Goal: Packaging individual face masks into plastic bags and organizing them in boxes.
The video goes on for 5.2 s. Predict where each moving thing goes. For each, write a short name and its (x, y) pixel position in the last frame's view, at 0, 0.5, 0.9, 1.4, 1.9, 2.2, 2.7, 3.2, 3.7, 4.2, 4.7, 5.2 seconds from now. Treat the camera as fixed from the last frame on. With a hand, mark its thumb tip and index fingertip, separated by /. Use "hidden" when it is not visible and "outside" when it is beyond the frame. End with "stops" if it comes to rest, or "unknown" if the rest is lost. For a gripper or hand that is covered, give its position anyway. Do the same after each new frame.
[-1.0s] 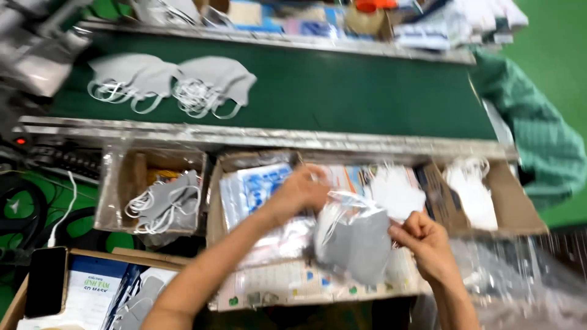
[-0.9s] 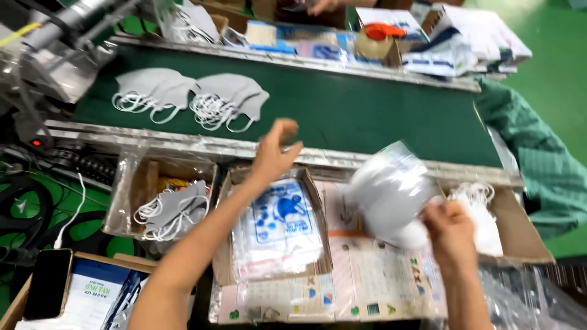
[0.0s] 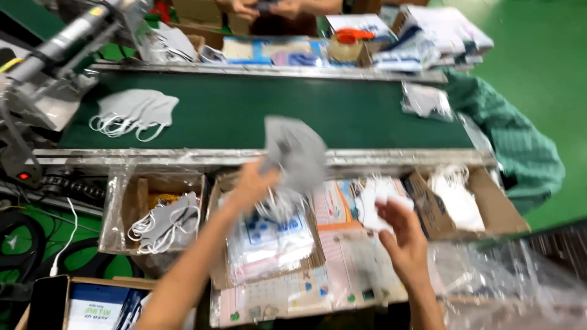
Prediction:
stack of gray masks with white ear loops: (293, 160) (408, 319) (404, 254) (373, 289) (372, 280) (370, 289) (350, 303) (378, 274) (375, 263) (382, 294) (388, 297) (392, 309)
clear plastic bag with blue print: (271, 238) (271, 238) (271, 238) (271, 238) (271, 238) (271, 238) (271, 238) (276, 221) (312, 234) (386, 283) (389, 282) (390, 297)
left hand: (278, 175)/(283, 162) (329, 277)/(334, 231) (374, 322)/(362, 264) (360, 300)/(354, 269) (372, 300)/(354, 246) (362, 307)/(362, 269) (349, 307)/(352, 271) (287, 226)/(288, 224) (328, 250)/(327, 241) (371, 311)/(380, 280) (370, 306)/(379, 287) (385, 310)/(392, 285)
right hand: (381, 231)/(389, 204) (407, 289)/(416, 245) (404, 265)/(426, 247) (382, 295)/(406, 259) (363, 290)/(369, 259) (355, 295)/(364, 257) (346, 311)/(346, 278) (366, 292)/(374, 274) (359, 275)/(365, 263) (394, 297)/(388, 279) (388, 314)/(388, 293) (404, 310)/(408, 295)

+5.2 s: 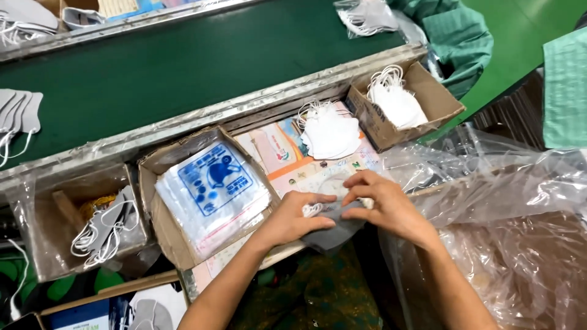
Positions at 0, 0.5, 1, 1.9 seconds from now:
stack of gray masks with white ear loops: (330, 223) (334, 231) (335, 241) (341, 225)
clear plastic bag with blue print: (332, 213) (336, 219) (335, 229) (339, 214)
left hand: (330, 225)/(333, 201) (330, 212)/(331, 176) (332, 227)/(337, 190) (332, 216)/(331, 186)
right hand: (344, 219)/(345, 205) (361, 191)/(360, 183) (367, 187)/(371, 183) (376, 225)/(374, 193)

